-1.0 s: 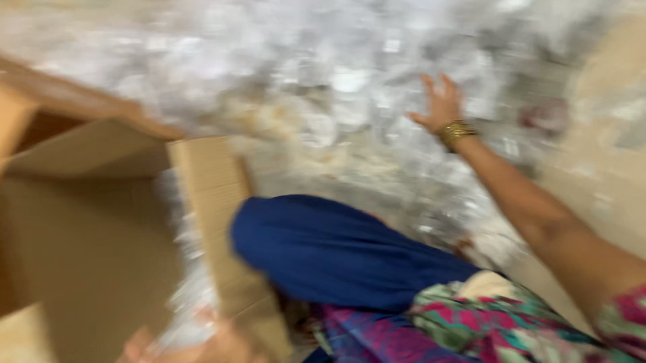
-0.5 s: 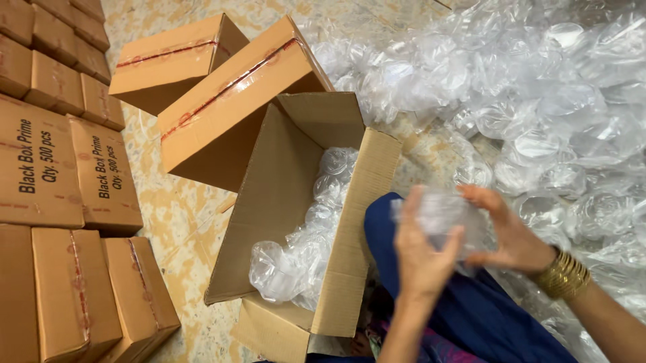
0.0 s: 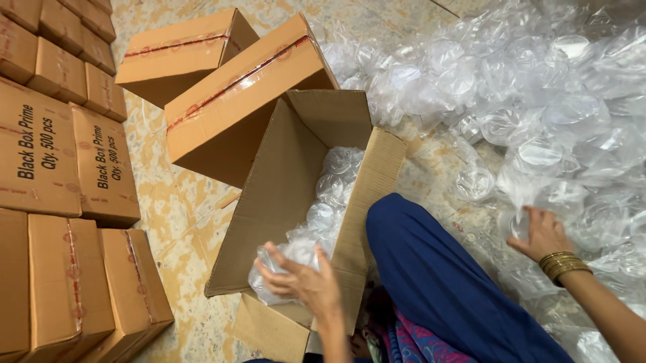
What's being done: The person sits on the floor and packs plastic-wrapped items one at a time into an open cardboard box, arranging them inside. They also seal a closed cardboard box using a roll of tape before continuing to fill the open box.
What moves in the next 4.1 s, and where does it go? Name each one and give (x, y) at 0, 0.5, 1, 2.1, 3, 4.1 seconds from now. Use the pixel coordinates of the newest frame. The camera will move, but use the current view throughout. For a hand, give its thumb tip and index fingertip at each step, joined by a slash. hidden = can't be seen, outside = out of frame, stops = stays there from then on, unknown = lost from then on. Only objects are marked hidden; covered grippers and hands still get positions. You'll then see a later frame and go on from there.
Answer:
clear plastic-wrapped round container: (300, 258) (313, 249) stops
clear plastic-wrapped round container: (531, 224) (363, 222) (324, 216) (324, 216) (324, 216) (324, 179)
round container in loose clear bag: hidden hidden hidden hidden (413, 253) (193, 304)
left hand: (321, 247)/(270, 245) (363, 229)/(328, 212) (400, 262)/(358, 229) (365, 277)/(357, 262) (420, 259)/(369, 216) (181, 313)/(154, 327)
right hand: (503, 235)/(526, 195) (486, 267)/(491, 219) (514, 243)/(524, 219) (436, 293)/(439, 271) (446, 204)/(423, 189) (351, 201)/(331, 165)

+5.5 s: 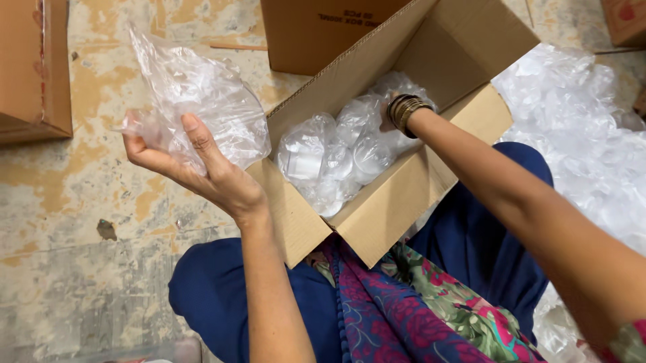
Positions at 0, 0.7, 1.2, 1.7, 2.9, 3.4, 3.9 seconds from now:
clear plastic-wrapped round container: (367, 149) (367, 154) (363, 174) (355, 177) stops
round container in loose clear bag: (207, 113) (202, 108) (199, 102) (208, 102) (196, 109) (203, 108) (218, 103)
clear plastic-wrapped round container: (307, 151) (307, 151) (307, 151) (314, 169) (350, 122) (359, 124) (359, 124)
left hand: (186, 122)/(142, 124) (181, 116)/(142, 116) (176, 115)/(141, 114) (181, 113)/(147, 111) (171, 125)/(140, 122) (180, 126)/(147, 120) (195, 114)/(158, 111)
right hand: (374, 135)/(380, 104) (345, 146)/(344, 116) (351, 190)/(337, 168) (335, 184)/(313, 143) (332, 144)/(325, 118) (362, 90)/(381, 72) (357, 124)/(358, 104)

